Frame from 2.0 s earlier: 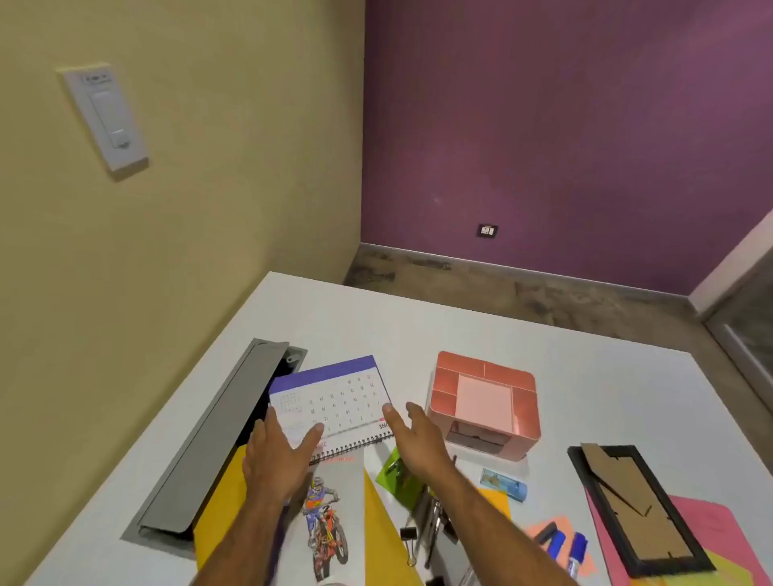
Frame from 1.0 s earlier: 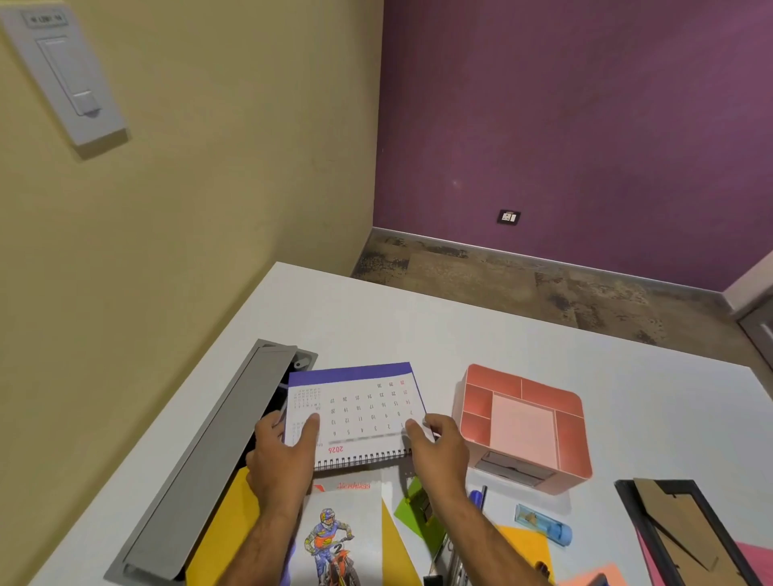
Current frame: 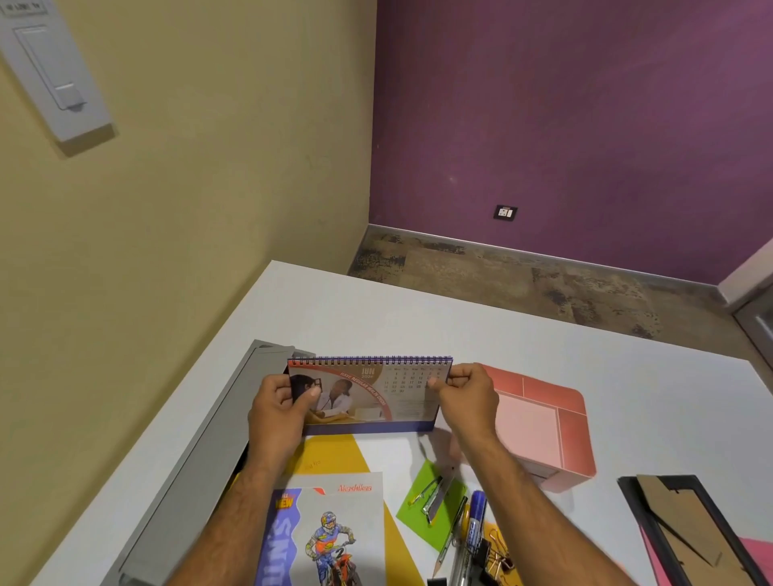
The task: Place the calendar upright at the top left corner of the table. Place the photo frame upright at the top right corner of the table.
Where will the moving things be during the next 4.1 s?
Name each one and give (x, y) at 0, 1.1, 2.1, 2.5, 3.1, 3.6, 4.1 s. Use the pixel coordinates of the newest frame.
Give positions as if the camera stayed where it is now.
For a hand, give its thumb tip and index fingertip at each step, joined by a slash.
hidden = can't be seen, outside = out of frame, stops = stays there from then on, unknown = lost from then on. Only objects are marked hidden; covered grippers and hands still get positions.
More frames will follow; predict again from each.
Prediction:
spiral desk calendar: (367, 394) (308, 282) (295, 289) stops
black photo frame: (688, 534) (688, 534) (688, 534) (688, 534) (688, 534) (660, 539) (647, 533)
left hand: (315, 390)/(299, 382) (256, 278)/(245, 263) (247, 287)/(223, 279) (269, 277)/(245, 267) (532, 366)/(496, 329) (730, 556)/(672, 503) outside/(703, 564)
right hand: (435, 378)/(447, 374) (356, 259)/(356, 252) (351, 274)/(362, 263) (381, 280)/(391, 269) (566, 381)/(591, 355) (761, 536)/outside outside

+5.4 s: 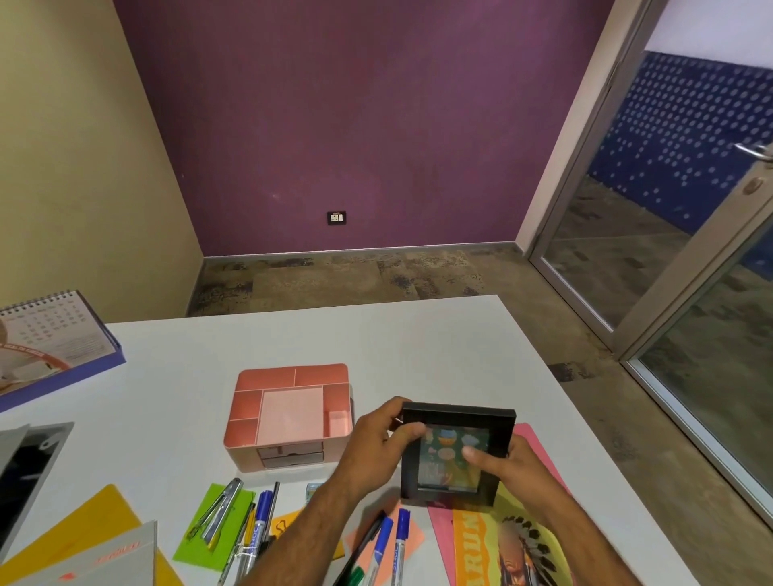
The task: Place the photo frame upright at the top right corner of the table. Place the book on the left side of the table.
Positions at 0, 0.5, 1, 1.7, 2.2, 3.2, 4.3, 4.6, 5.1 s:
black photo frame: (455, 457) (460, 441) (498, 363) (500, 305) stops
yellow notebook with headdress picture: (510, 544) (510, 544) (510, 544) hidden hidden (518, 524) (465, 547) outside outside
grey notebook with motorbike picture: (103, 563) (103, 563) (103, 563) (103, 563) (103, 563) (103, 563) (103, 563) (103, 563) outside
left hand: (419, 419)/(424, 411) (426, 394)/(427, 389) (433, 397)/(428, 384) (440, 394)/(426, 373) (440, 391)/(427, 367) (475, 481)/(453, 467) (397, 499)/(401, 478) (310, 509)/(302, 496) outside
right hand: (462, 448)/(464, 431) (470, 444)/(469, 433) (507, 372)/(506, 365) (507, 310)/(508, 305) (504, 315)/(506, 309) (546, 456)/(555, 453) (476, 514)/(474, 497) (399, 527)/(399, 500) (318, 551)/(321, 528)

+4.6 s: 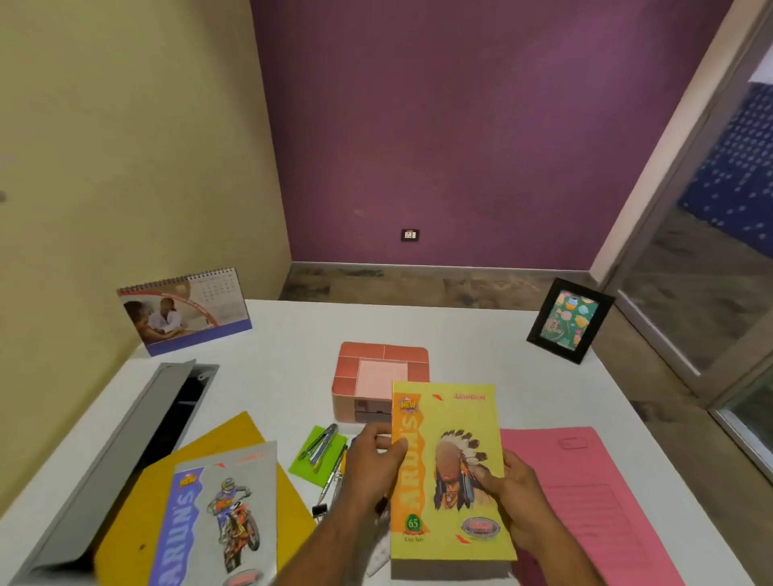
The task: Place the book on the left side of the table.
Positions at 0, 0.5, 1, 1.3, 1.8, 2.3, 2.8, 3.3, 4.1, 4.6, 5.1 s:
yellow notebook with headdress picture: (448, 469) (383, 475) (362, 479) (359, 481) (352, 488) (305, 480) (266, 484) (257, 494) (269, 344) (285, 326) (287, 342)
grey notebook with motorbike picture: (221, 517) (240, 523) (247, 521) (242, 521) (252, 519) (246, 489) (272, 429) (270, 451) hidden hidden hidden
left hand: (403, 440)/(397, 431) (214, 533)/(165, 528) (205, 553)/(131, 551) (211, 540)/(149, 550) (215, 542)/(176, 533) (216, 482)/(212, 469) (235, 492)/(223, 464) (229, 528)/(210, 483) (230, 380)/(231, 350) (252, 342)/(255, 336) (255, 361)/(253, 362)
right hand: (471, 473)/(471, 454) (406, 474)/(408, 460) (386, 477)/(389, 460) (385, 479)/(387, 461) (376, 486)/(381, 468) (333, 483)/(336, 463) (303, 492)/(301, 466) (300, 516)/(300, 477) (302, 380)/(302, 364) (311, 349)/(312, 348) (311, 362)/(318, 360)

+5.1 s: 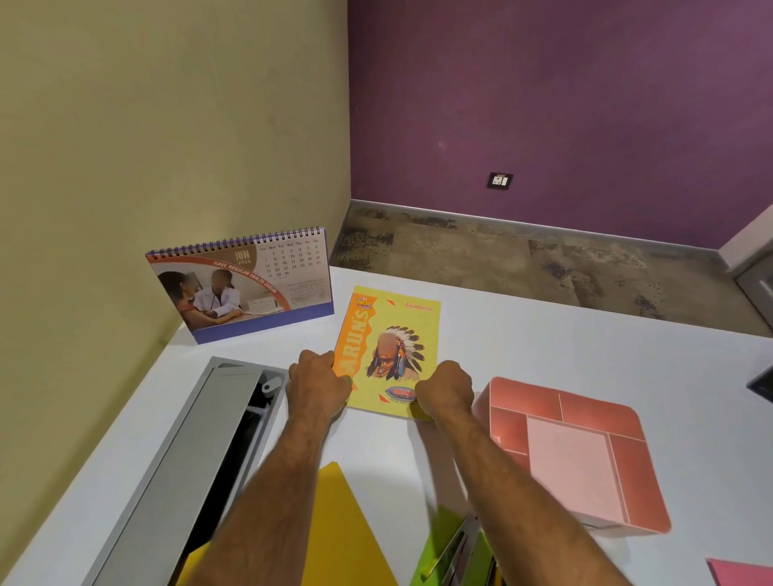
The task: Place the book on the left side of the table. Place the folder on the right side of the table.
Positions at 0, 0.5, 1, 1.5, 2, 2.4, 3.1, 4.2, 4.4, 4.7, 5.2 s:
yellow folder: (336, 544) (336, 544) (336, 544) (324, 529) (323, 536) (344, 528) (350, 474) (503, 488) (505, 495) (503, 493) (506, 488)
pink folder: (743, 574) (743, 574) (743, 574) (743, 574) (743, 574) (743, 574) (743, 574) (743, 574) outside outside outside
left hand: (342, 374)/(338, 373) (356, 369)/(340, 345) (332, 435)/(306, 405) outside outside outside outside outside outside outside outside
right hand: (423, 386)/(431, 381) (408, 393)/(431, 364) (404, 481)/(417, 441) outside outside outside outside outside outside outside outside

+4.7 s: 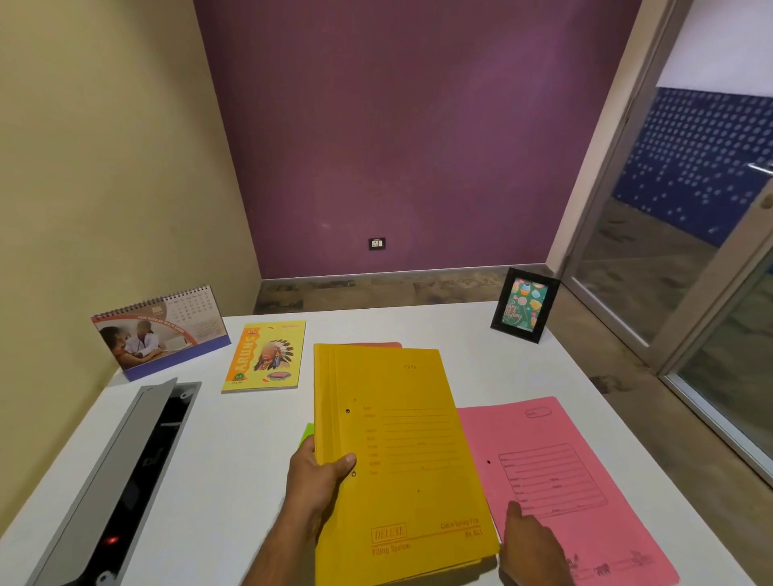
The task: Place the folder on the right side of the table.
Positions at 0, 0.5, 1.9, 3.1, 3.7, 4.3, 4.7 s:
yellow folder: (393, 457) (390, 452) (366, 453) (490, 409) (416, 427) (419, 348) (411, 330)
pink folder: (556, 486) (563, 471) (446, 429) (510, 483) (498, 431) (477, 351) (465, 348)
left hand: (351, 456)/(335, 432) (347, 448)/(337, 428) (379, 440)/(380, 422) (421, 510)/(419, 465) (433, 462)/(435, 439) (438, 346)/(428, 339) (429, 340)/(421, 337)
right hand: (501, 539)/(508, 506) (520, 501)/(514, 482) (456, 447)/(494, 410) (551, 521)/(550, 489) (551, 476)/(550, 445) (519, 360)/(518, 340) (498, 352)/(499, 335)

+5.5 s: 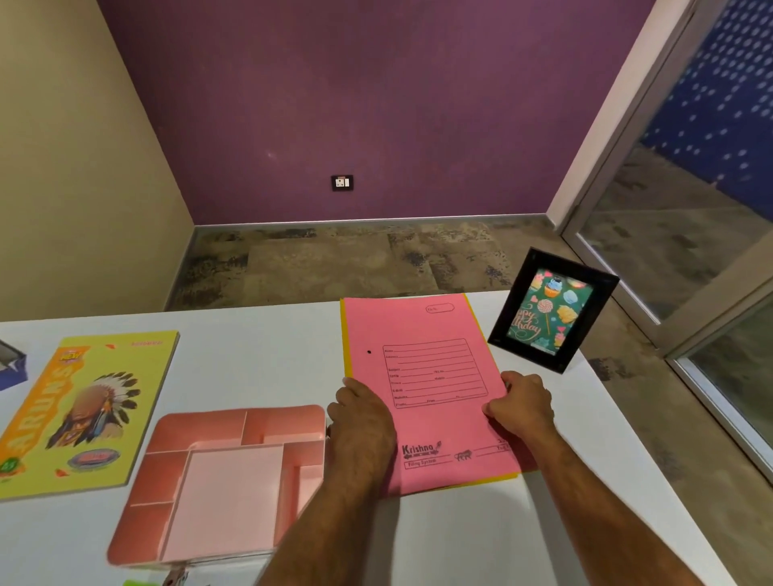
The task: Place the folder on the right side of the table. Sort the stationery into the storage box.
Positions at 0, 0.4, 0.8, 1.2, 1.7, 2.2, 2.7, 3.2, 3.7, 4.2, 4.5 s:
yellow folder: (349, 369) (348, 373) (350, 395) stops
small silver and yellow stapler: (176, 576) (176, 576) (176, 576) (178, 579) (181, 583) outside outside (198, 554) (182, 450) (212, 451) hidden
left hand: (383, 420)/(347, 379) (408, 438)/(371, 377) (392, 442)/(383, 387) (296, 472)/(259, 402) outside/(31, 559) outside outside outside (107, 539)/(105, 464) (151, 503)/(160, 458) (159, 499)/(171, 448)
right hand: (485, 406)/(493, 392) (482, 399)/(507, 375) (455, 412)/(482, 371) (390, 443)/(432, 385) outside/(316, 480) outside/(224, 582) outside outside outside outside/(295, 584) outside/(259, 580)

